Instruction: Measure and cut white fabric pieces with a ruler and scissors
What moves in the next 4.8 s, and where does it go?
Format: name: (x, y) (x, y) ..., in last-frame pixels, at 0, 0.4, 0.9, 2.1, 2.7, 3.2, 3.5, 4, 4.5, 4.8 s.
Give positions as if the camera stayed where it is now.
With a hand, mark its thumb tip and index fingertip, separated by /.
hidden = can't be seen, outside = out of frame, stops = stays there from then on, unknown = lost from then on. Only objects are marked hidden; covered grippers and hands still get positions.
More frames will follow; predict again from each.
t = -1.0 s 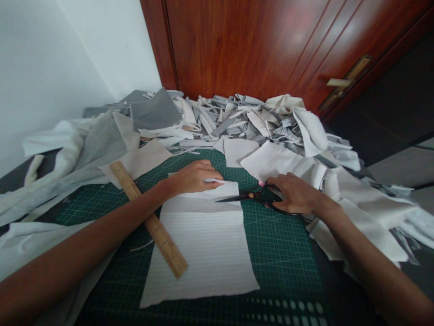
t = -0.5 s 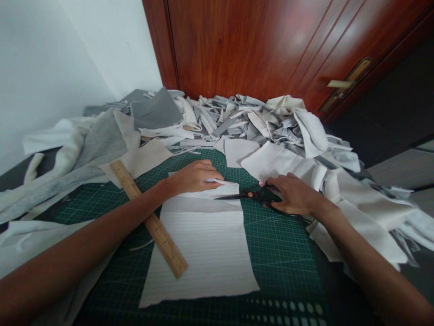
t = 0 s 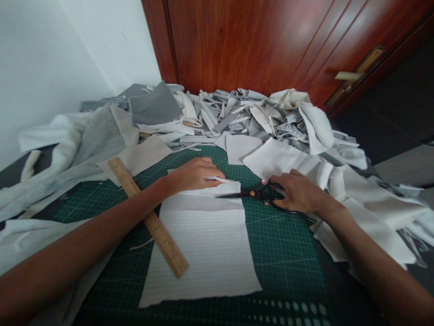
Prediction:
right hand: (268, 200)/(268, 186) (267, 201)/(268, 186) (267, 201)/(269, 187) (267, 202)/(273, 193) (267, 202)/(277, 197) (266, 203)/(280, 198) (267, 203)/(281, 198) (272, 198)/(283, 196) stops

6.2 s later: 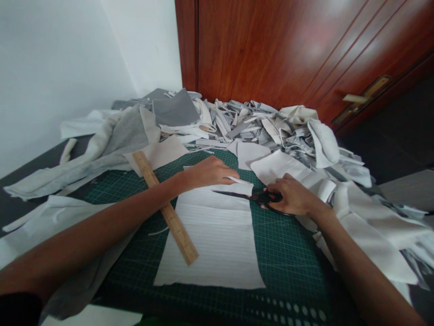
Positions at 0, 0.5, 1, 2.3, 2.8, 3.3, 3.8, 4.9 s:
black scissors: (252, 197) (249, 197) (249, 198) (249, 197) (249, 197) (248, 197) (244, 195) (236, 195)
right hand: (262, 205)/(272, 202) (263, 203)/(271, 198) (262, 205)/(269, 199) (260, 203)/(273, 202) (261, 203)/(274, 202) (261, 204)/(274, 203) (256, 204)/(261, 195) (249, 202)/(261, 200)

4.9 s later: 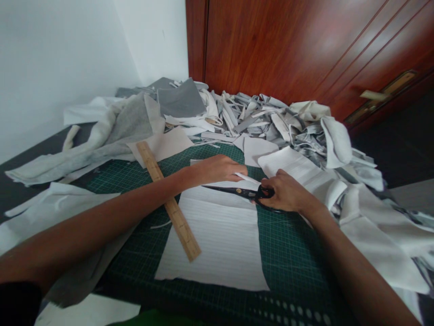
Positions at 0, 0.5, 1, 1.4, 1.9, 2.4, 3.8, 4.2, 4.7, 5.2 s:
black scissors: (241, 192) (240, 191) (240, 191) (240, 190) (239, 191) (229, 188) (221, 189) stops
right hand: (254, 200)/(267, 198) (255, 199)/(266, 198) (253, 198)/(267, 198) (252, 198)/(267, 198) (253, 198)/(269, 200) (244, 198)/(252, 195) (237, 195)/(243, 185) (238, 194)/(238, 184) (239, 194)/(233, 181) (239, 193)/(233, 179)

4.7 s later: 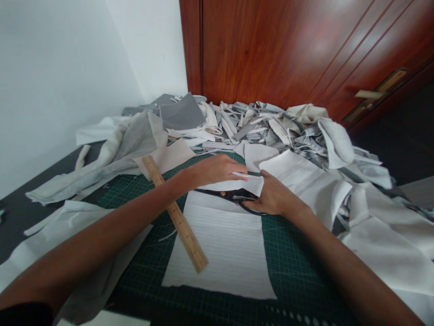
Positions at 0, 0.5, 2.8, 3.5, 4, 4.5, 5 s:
black scissors: (225, 194) (225, 194) (289, 180) (290, 183) stops
white ribbed fabric sheet: (222, 240) (221, 240) (212, 232) (218, 229) (222, 236) stops
narrow white fabric strip: (227, 185) (226, 184) hidden (213, 157) (213, 157) (205, 152) (200, 155)
right hand: (243, 201)/(236, 188) (243, 199)/(236, 185) (301, 192)/(313, 204) (304, 195)/(316, 202) (307, 197)/(318, 204) (308, 198)/(316, 204) (322, 194)/(322, 205)

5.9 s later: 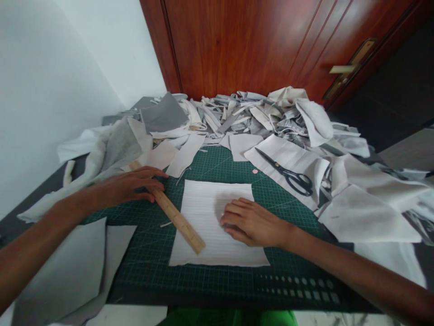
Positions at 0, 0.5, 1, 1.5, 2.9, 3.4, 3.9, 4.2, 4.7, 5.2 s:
wooden ruler: (166, 205) (195, 192) (222, 198) (224, 196) (223, 201) stops
small pink chalk: (255, 171) (255, 171) (255, 171) (255, 171) (249, 170) (187, 193) (185, 193) (185, 193) (195, 193) (207, 194)
left hand: (154, 196)/(163, 191) (180, 195)/(187, 185) (214, 205)/(220, 200) (198, 203)/(212, 199) (230, 242)/(221, 204) (232, 244)/(220, 210) (232, 245)/(221, 211) (231, 243)/(220, 211) (230, 243)/(220, 209) (229, 240)/(221, 207)
right hand: (226, 230)/(224, 227) (244, 207)/(238, 190) (269, 206)/(253, 196) (269, 210)/(254, 197) (247, 170)/(249, 172) (188, 194)/(188, 196) (187, 193)/(186, 199) (189, 193)/(188, 199) (198, 195)/(199, 200) (209, 195)/(211, 200)

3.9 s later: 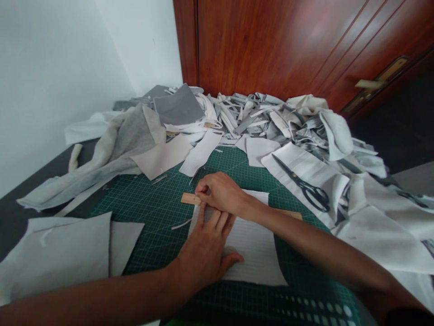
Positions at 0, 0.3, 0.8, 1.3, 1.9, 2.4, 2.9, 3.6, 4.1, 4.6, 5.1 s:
small pink chalk: (198, 193) (199, 193) (209, 195) (221, 197) (239, 199) (266, 204) (279, 196) (278, 187) stops
left hand: (247, 255)/(234, 216) (245, 253)/(233, 217) (244, 253)/(234, 214) (243, 250)/(234, 212) (242, 249)/(236, 210) (242, 248)/(235, 210) (241, 244)/(235, 209) (235, 229)/(235, 206) (225, 211)/(232, 207) (229, 206)/(235, 202) (262, 197)/(255, 200)
right hand: (201, 194)/(200, 200) (203, 194)/(202, 200) (212, 197)/(213, 202) (224, 199)/(225, 204) (241, 202)/(241, 206) (271, 206)/(269, 210) (282, 197)/(282, 199) (284, 188)/(280, 184) (310, 192)/(309, 185) (312, 193)/(318, 194) (320, 190)/(325, 189)

